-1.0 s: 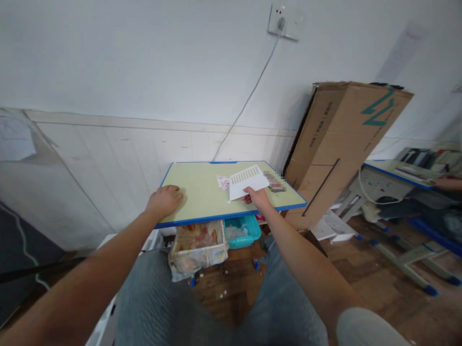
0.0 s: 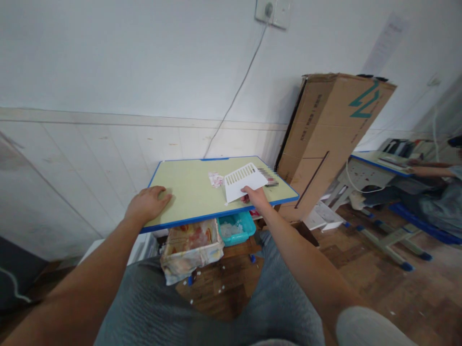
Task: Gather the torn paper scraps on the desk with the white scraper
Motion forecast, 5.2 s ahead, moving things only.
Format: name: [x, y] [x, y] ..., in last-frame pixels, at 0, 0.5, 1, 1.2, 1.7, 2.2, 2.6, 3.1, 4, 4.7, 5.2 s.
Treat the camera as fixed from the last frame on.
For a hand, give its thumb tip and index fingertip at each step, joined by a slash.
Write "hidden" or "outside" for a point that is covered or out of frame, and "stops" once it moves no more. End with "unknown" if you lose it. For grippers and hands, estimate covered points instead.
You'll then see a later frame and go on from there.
white slotted plastic scraper: [244, 182] [243, 183] [243, 184] [243, 183] [243, 170] [242, 173] [241, 175] [249, 173] [238, 172] [229, 164] [231, 164]
left hand: [169, 195]/[164, 191] [168, 194]/[163, 192] [168, 194]/[164, 192] [168, 194]/[163, 192] [169, 193]/[163, 190] [168, 193]/[163, 190] [168, 193]/[163, 191] [169, 194]/[164, 190] [170, 194]/[164, 191] [221, 184]/[216, 185] [213, 183]/[212, 184]
right hand: [241, 190]/[242, 189] [240, 191]/[243, 190] [243, 191]/[244, 186] [242, 189]/[244, 185] [236, 178]/[237, 176] unknown

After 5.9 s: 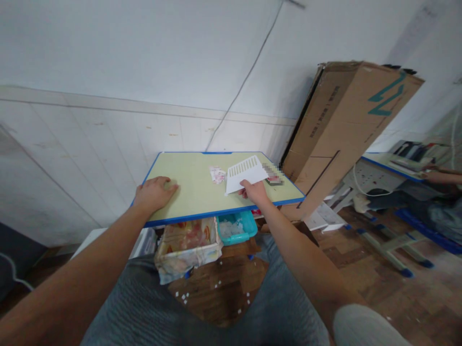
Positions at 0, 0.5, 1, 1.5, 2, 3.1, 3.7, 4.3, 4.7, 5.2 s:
white slotted plastic scraper: [245, 174] [248, 177] [247, 179] [246, 180] [245, 181] [237, 168] [218, 167] [204, 167] [212, 171] [218, 173]
right hand: [239, 184]/[241, 182] [243, 186]/[245, 186] [243, 187]/[245, 186] [244, 187]/[247, 184] [245, 187]/[249, 185] [225, 177]/[229, 178] unknown

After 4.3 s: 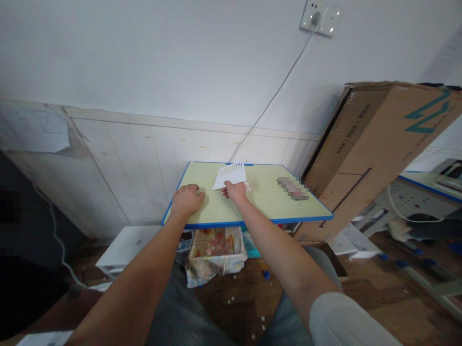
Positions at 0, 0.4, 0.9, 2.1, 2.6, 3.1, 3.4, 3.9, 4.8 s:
white slotted plastic scraper: [230, 176] [238, 181] [245, 182] [244, 187] [245, 188] [245, 189] [241, 190] [241, 190] [238, 192]
right hand: [219, 180]/[223, 181] [233, 191]/[232, 192] [238, 193]/[239, 196] [237, 198]/[239, 199] [237, 198]/[240, 199] [239, 199]/[240, 200] [236, 202]/[238, 201] stops

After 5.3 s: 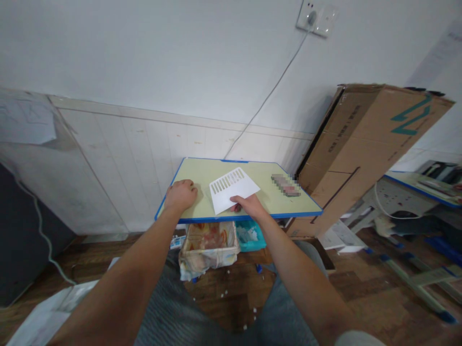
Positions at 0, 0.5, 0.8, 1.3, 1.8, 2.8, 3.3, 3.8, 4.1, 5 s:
white slotted plastic scraper: [232, 188] [233, 189] [233, 189] [255, 184] [263, 172] [262, 170] [242, 165] [248, 163] [247, 170] [264, 173]
left hand: [193, 188]/[192, 187] [193, 188]/[192, 186] [193, 188]/[193, 186] [193, 189]/[192, 187] [205, 171]/[204, 172] [207, 171]/[207, 172] stops
right hand: [229, 199]/[231, 197] [230, 199]/[232, 195] [231, 200]/[232, 196] [250, 189]/[251, 189] [256, 178]/[257, 183] [253, 175]/[254, 182] [238, 170]/[240, 175] [241, 171]/[243, 176] [241, 176]/[242, 183] [255, 177]/[256, 185]

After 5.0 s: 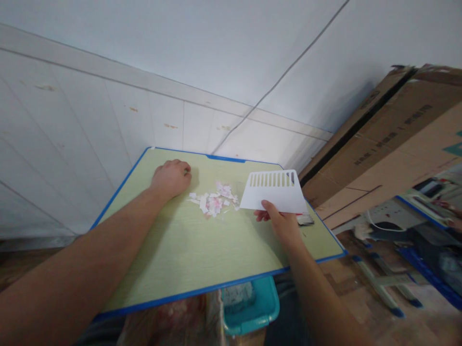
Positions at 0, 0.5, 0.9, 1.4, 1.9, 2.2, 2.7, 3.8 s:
white slotted plastic scraper: [274, 192] [276, 210] [276, 214] [276, 217] [273, 221] [272, 223] [271, 225] [273, 185]
left hand: [187, 174]/[189, 172] [188, 174]/[188, 171] [187, 174]/[187, 170] [176, 169]/[170, 164] [173, 171]/[162, 164] [163, 170]/[152, 168] stops
right hand: [260, 199]/[260, 209] [263, 219]/[262, 234] [263, 228]/[262, 245] [266, 232]/[269, 247] [266, 236]/[270, 248] [268, 239]/[271, 248] [268, 241]/[271, 248] [262, 195]/[263, 202]

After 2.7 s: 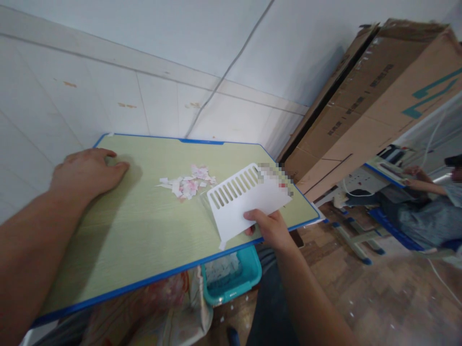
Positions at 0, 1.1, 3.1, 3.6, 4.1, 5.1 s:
white slotted plastic scraper: [246, 201] [247, 162] [255, 181] [259, 190] [258, 195] [251, 205]
right hand: [244, 216]/[247, 223] [236, 173]/[239, 181] [243, 193]/[246, 204] [248, 201]/[251, 214] [248, 210]/[253, 224] [249, 219]/[253, 222]

